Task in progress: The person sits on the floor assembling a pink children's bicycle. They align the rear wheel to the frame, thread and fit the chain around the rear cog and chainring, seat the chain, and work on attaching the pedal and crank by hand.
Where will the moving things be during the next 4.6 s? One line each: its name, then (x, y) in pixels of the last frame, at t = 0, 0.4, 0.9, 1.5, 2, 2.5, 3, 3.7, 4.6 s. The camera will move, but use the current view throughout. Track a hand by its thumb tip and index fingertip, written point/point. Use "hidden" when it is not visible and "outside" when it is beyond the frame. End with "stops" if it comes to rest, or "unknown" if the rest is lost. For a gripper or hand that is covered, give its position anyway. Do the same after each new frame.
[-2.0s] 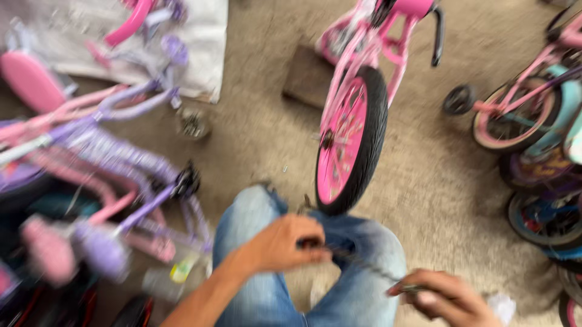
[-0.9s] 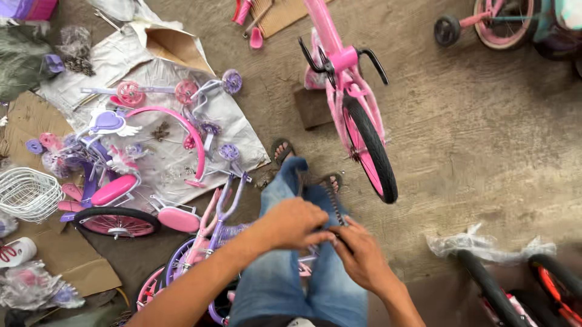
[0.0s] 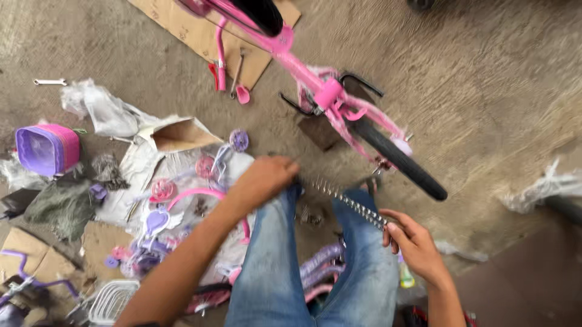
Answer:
metal bicycle chain: (347, 200) (329, 180) (333, 209) (320, 195) (315, 153) (332, 154) (323, 147) (323, 129) (317, 124)
left hand: (292, 176)/(290, 168) (292, 162)/(281, 153) (326, 192)/(312, 188) (310, 199)/(317, 188) (312, 152)/(312, 142) (327, 158)/(335, 149) (319, 155)/(318, 139) (313, 108)/(327, 99) (296, 124)/(302, 99)
right hand: (386, 222)/(377, 213) (379, 219)/(374, 218) (340, 219)/(350, 207) (301, 207)/(299, 200) (326, 163)/(327, 158) (320, 160)/(328, 136) (334, 153)/(331, 146) (336, 140)/(339, 138) (343, 140)/(345, 135)

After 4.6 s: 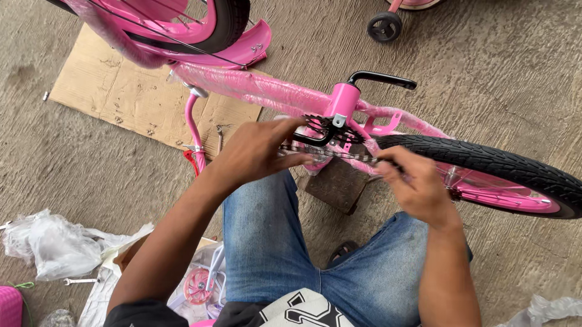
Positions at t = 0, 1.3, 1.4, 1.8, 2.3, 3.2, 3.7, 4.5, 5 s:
metal bicycle chain: (335, 154) (360, 134) (362, 135) (366, 137) (366, 134) (365, 143) (366, 143) (357, 146) (361, 145)
left hand: (307, 161)/(303, 124) (309, 131)/(317, 127) (319, 136)/(323, 130) (290, 121)/(298, 129) (299, 121)/(306, 125) (331, 156)/(334, 150) (336, 152)/(347, 151) (352, 162)/(357, 146) (334, 153)/(345, 151)
right hand: (379, 165)/(378, 158) (414, 155)/(422, 149) (418, 159)/(425, 153) (421, 163)/(428, 155) (415, 161)/(422, 155) (420, 178)/(423, 170) (417, 182)/(421, 174) (377, 185)/(381, 169) (379, 175)/(385, 169)

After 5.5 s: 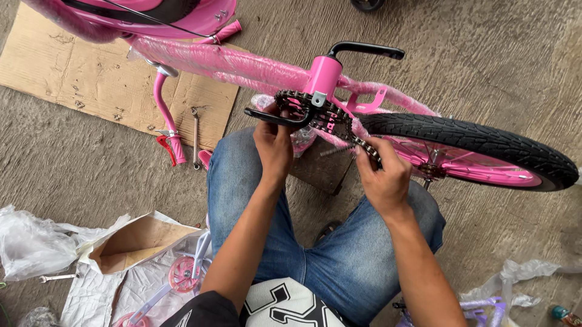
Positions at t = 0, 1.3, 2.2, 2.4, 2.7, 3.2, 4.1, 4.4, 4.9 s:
metal bicycle chain: (338, 123) (343, 113) (345, 122) (346, 120) (350, 120) (361, 135) (346, 136) stops
left hand: (286, 114)/(284, 104) (296, 123)/(290, 103) (344, 143)/(341, 133) (346, 151)/(343, 144) (357, 156)/(356, 148) (370, 153)/(377, 149) (369, 158)/(369, 151) (374, 159)/(372, 153) (385, 156)/(384, 159)
right hand: (358, 149)/(366, 140) (378, 144)/(382, 139) (386, 156)/(390, 148) (397, 157)/(400, 149) (405, 158)/(409, 151) (448, 184)/(453, 174) (447, 185)/(453, 178) (449, 183)/(454, 177) (423, 174)/(422, 172)

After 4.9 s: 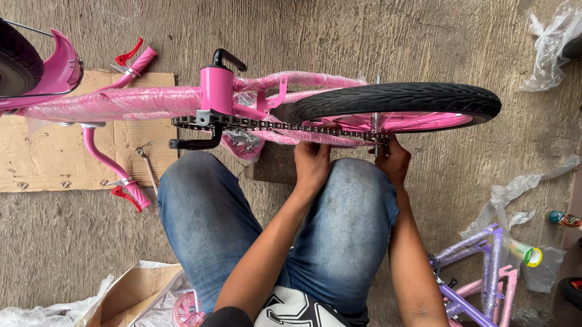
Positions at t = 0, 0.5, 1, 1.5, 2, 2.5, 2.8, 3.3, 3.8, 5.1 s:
metal bicycle chain: (291, 127) (292, 126) (285, 125) (277, 126) (276, 125) (281, 117) (277, 120) (275, 120) (246, 119) hidden
pink wheel with black tire and cog: (387, 110) (386, 106) (355, 105) (355, 107) outside outside outside outside outside outside
pink children's bicycle frame: (216, 92) (216, 92) (216, 92) (216, 92) (216, 92) (216, 92) (216, 92) (216, 92) (216, 92) (249, 97)
left hand: (330, 132)/(332, 135) (329, 140)/(334, 135) (329, 143)/(332, 138) (308, 140)/(312, 136) (303, 135)/(311, 132) (301, 134)/(306, 132) (299, 134)/(299, 128) (283, 136)/(277, 132) (268, 135)/(241, 123) (310, 137)/(286, 155)
right hand: (377, 135)/(376, 133) (356, 139)/(354, 136) (350, 127)/(345, 120) (365, 131)/(359, 123) (360, 129)/(356, 119) (360, 91)/(355, 82) (381, 110)/(376, 101) (414, 104)/(406, 92) (359, 118)/(351, 110) (384, 31)/(375, 6)

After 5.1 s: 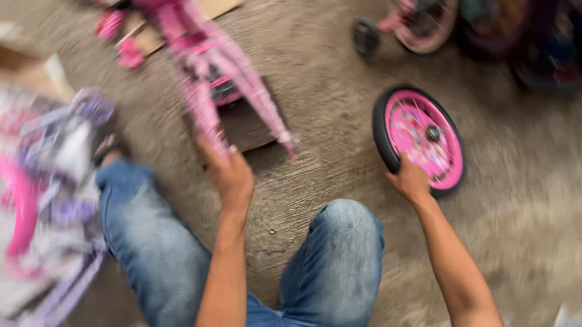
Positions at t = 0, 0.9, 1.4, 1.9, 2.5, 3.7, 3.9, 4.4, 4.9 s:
pink wheel with black tire and cog: (419, 141) (387, 182) (317, 218) (306, 230) (293, 225) (278, 173) (284, 169) stops
pink children's bicycle frame: (205, 55) (183, 64) stops
left hand: (232, 148)/(196, 131) (370, 260)/(367, 189) (349, 256)/(327, 217) (345, 316)/(320, 272) (330, 315)/(308, 273) (324, 285)/(293, 241) (327, 283)/(301, 234) (251, 212)/(234, 185) (250, 187)/(247, 178)
right hand: (383, 171)/(398, 151) (415, 227)/(387, 195) (367, 224)/(376, 179) (322, 270)/(332, 237) (305, 293)/(315, 250) (293, 252)/(302, 213) (303, 246)/(308, 222) (302, 243)/(304, 223) (301, 238)/(304, 219)

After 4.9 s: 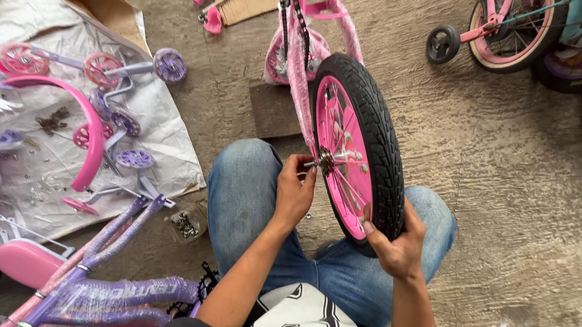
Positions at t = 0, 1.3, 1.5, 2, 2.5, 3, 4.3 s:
metal bicycle chain: (301, 27) (301, 27) (301, 27) (301, 27) (301, 27) (304, 39) (296, 29)
pink wheel with black tire and cog: (356, 154) (352, 138) (351, 143) (351, 145) (353, 146) (342, 143) (343, 142)
pink children's bicycle frame: (309, 32) (305, 20) (311, 32) (309, 27) (306, 23) (303, 6) (303, 6)
left hand: (314, 168)/(311, 159) (297, 140)/(287, 133) (301, 113)/(271, 102) (301, 86)/(284, 56) (304, 90)/(303, 55) (298, 98)/(310, 49) (296, 80)/(294, 57)
right hand: (367, 222)/(373, 204) (349, 209)/(369, 167) (350, 211)/(365, 172) (356, 189)/(363, 160) (354, 193)/(377, 151) (341, 218)/(351, 209) (359, 219)/(372, 194)

